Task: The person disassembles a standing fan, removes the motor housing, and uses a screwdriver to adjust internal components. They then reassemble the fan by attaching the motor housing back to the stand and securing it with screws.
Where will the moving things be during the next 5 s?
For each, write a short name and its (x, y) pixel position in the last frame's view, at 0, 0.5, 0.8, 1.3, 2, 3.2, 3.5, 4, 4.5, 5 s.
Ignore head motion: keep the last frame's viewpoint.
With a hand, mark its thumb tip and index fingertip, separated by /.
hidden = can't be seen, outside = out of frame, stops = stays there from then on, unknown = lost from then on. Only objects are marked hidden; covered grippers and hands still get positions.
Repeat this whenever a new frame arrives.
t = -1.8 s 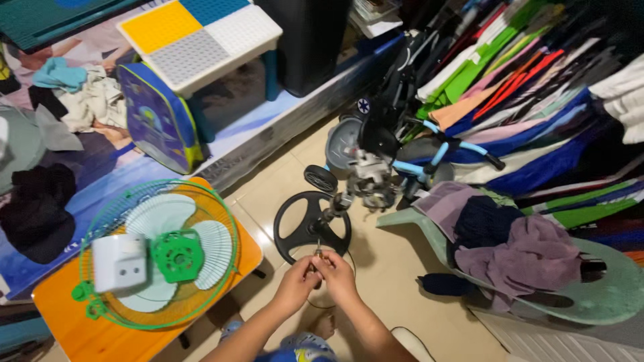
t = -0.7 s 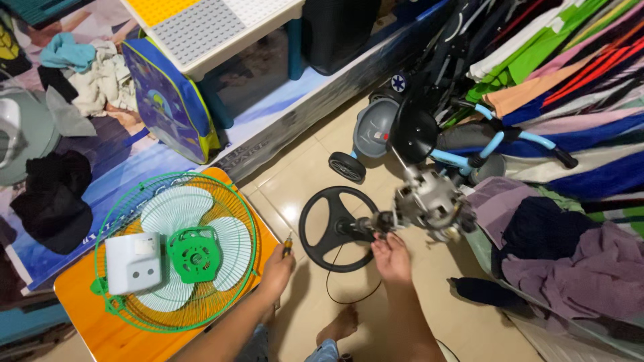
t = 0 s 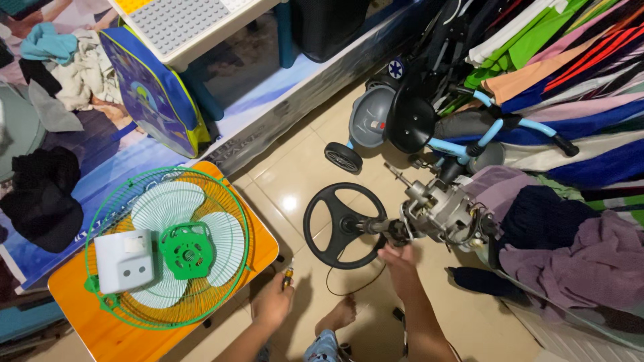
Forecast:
black fan stand with exposed motor: (380, 226) (385, 229) (418, 247) outside outside (474, 335) (479, 326) outside outside outside
small yellow and black screwdriver: (288, 278) (296, 292) (330, 277) (413, 242) (370, 272) (334, 289) (338, 284) (341, 306) (392, 263) (421, 254)
left hand: (291, 286)/(287, 284) (299, 302)/(298, 295) (305, 278)/(305, 253) (426, 311)/(424, 256) (373, 336)/(379, 286) (341, 354)/(343, 290) (346, 350)/(344, 295) (361, 294)/(368, 294) (415, 244)/(422, 243) (454, 233)/(473, 225)
right hand: (383, 251)/(392, 241) (398, 218)/(394, 220) (445, 200)/(442, 206) outside/(630, 205) outside (502, 185)/(499, 181) (508, 185)/(504, 181) (524, 197)/(520, 192) (522, 205)/(516, 202) (542, 222)/(524, 202)

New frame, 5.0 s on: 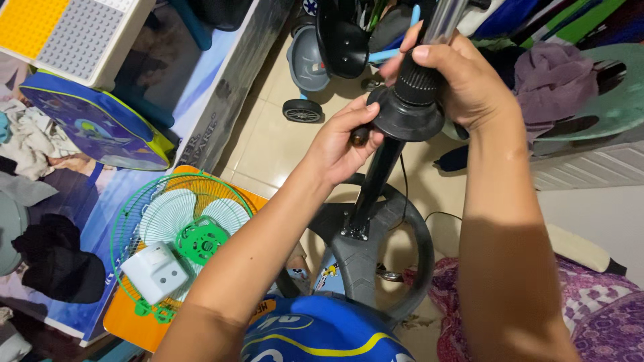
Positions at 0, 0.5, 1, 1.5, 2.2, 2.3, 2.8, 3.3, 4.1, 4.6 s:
small yellow and black screwdriver: (359, 135) (316, 177) (335, 203) (346, 203) hidden hidden hidden hidden (337, 203) (339, 203)
left hand: (375, 103)/(389, 90) (315, 184)/(315, 168) (335, 206)/(335, 191) (344, 209)/(348, 198) (341, 216)/(355, 212) (348, 213)/(356, 211) (344, 216)/(350, 206) (349, 220)/(361, 209) (339, 216)/(339, 201) (341, 214)/(339, 199)
right hand: (420, 50)/(408, 44) (433, 43)/(418, 35) (430, 41)/(414, 33) (437, 41)/(419, 33) (433, 40)/(419, 31) (433, 39)/(419, 30) (429, 42)/(416, 31) (423, 36)/(411, 28) (421, 37)/(404, 27) (423, 35)/(405, 27)

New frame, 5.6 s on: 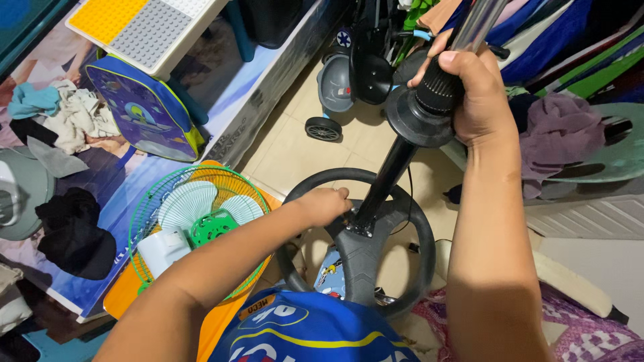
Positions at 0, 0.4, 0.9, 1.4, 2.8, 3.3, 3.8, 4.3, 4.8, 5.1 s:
small yellow and black screwdriver: (339, 216) (335, 218) hidden hidden (354, 205) (352, 211) (348, 205) (345, 204) hidden hidden
left hand: (336, 214)/(343, 208) (335, 220)/(322, 219) (337, 215)/(343, 212) (342, 216)/(344, 213) (356, 218)/(349, 203) (345, 215)/(359, 207) (355, 220)/(349, 205) (346, 214)/(345, 206) (345, 222)/(347, 219) (351, 230)/(348, 226)

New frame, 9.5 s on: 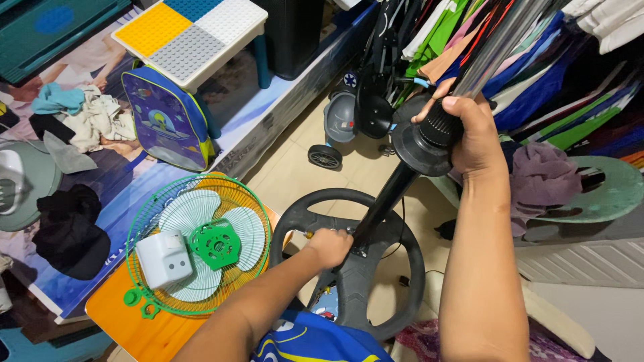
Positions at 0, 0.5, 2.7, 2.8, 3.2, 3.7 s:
black fan stand with exposed motor: (394, 189) (394, 189) hidden (347, 213) (369, 203) (388, 194)
small yellow and black screwdriver: hidden hidden hidden (153, 306) (328, 248) (370, 243)
left hand: (344, 247)/(343, 244) (350, 243)/(344, 238) (149, 320)/(141, 322) (159, 300)/(149, 295) (327, 245)/(327, 232) (366, 248)/(371, 241)

